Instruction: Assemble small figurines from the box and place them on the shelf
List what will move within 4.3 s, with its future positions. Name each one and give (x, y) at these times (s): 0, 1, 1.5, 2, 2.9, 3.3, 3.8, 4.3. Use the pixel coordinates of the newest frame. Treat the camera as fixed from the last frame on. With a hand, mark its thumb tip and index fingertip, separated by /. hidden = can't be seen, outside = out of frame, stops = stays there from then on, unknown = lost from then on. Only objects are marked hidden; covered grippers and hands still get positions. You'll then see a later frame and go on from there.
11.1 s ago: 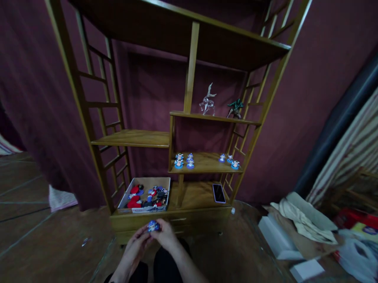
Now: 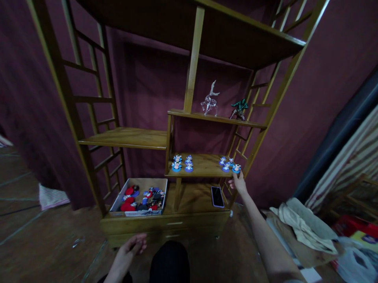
white and purple figurine: hidden hidden hidden (145, 191) (147, 190) (150, 191) (153, 191) (146, 192)
left hand: (145, 241)/(147, 238) (131, 206)/(129, 201) (128, 197)/(127, 193) (134, 196)/(134, 194) stops
right hand: (234, 174)/(241, 172) (165, 212)/(165, 209) (146, 195)/(141, 191) (145, 190)/(146, 188) (149, 188)/(150, 187) (147, 193)/(147, 190) (152, 193)/(152, 190) (146, 193)/(145, 190)

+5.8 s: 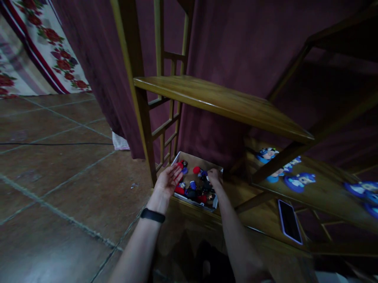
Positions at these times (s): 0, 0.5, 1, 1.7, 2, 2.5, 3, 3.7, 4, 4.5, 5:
left hand: (175, 167)/(177, 165) (170, 167)/(172, 165) (187, 177)/(189, 177) (194, 181)/(195, 178) (198, 180)/(198, 178) (199, 179)/(198, 179) (198, 182)/(196, 182) (202, 183)/(200, 182) (197, 186)/(195, 186) (201, 186)/(200, 186) (197, 183)/(196, 181)

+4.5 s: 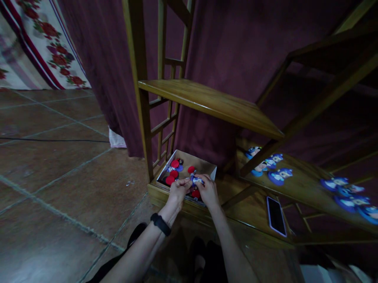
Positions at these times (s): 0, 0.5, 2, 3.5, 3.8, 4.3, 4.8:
white and purple figurine: (197, 181) (192, 175) (199, 182) (191, 174) (190, 172) (193, 172) (190, 174)
left hand: (195, 180)/(193, 181) (192, 178)/(191, 176) (197, 180)/(198, 176) (192, 178)/(190, 175) (191, 176)/(188, 171) (194, 174)/(193, 166) (191, 176)/(187, 173)
right hand: (198, 182)/(194, 176) (197, 179)/(199, 170) (203, 178)/(199, 175) (191, 179)/(192, 174) (191, 176)/(192, 170) (197, 172)/(196, 167) (193, 177)/(193, 169)

